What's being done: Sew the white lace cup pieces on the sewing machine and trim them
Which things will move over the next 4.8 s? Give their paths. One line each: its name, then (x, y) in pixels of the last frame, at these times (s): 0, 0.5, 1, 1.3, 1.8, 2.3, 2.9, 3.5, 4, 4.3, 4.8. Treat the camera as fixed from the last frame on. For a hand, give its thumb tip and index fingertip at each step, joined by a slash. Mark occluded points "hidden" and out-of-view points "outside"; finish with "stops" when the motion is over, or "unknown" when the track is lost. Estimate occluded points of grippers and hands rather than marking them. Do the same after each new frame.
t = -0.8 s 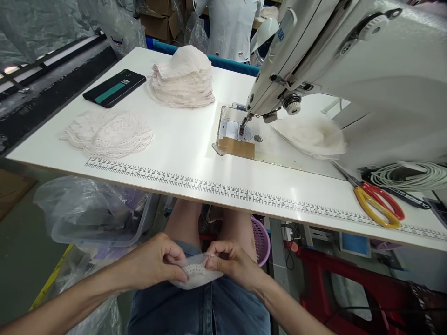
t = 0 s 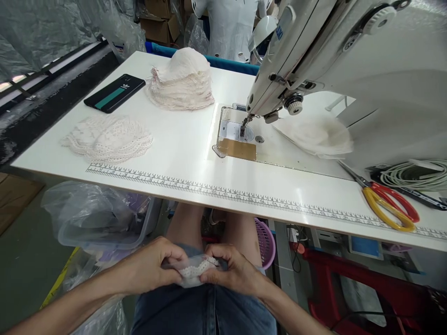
white lace cup piece: (193, 271) (197, 270) (196, 269) (194, 268) (196, 271) (194, 274) (195, 275) (201, 298) (201, 286) (201, 283) (202, 279)
left hand: (184, 278)/(178, 282) (190, 277)/(178, 280) (191, 274)/(175, 276) (193, 273)/(174, 274) (191, 276)/(178, 277) (190, 279)/(175, 282) (192, 279)/(177, 286) (191, 296)/(181, 310) (193, 293)/(189, 300) (192, 291)/(190, 296) (192, 291)/(191, 296)
right hand: (199, 280)/(208, 274) (204, 283)/(209, 256) (201, 290)/(204, 260) (202, 278)/(209, 270) (202, 271)/(212, 264) (199, 281)/(201, 272) (200, 294)/(202, 279) (210, 299)/(209, 300) (212, 309)/(209, 290) (212, 306)/(209, 289) (214, 293)/(212, 282)

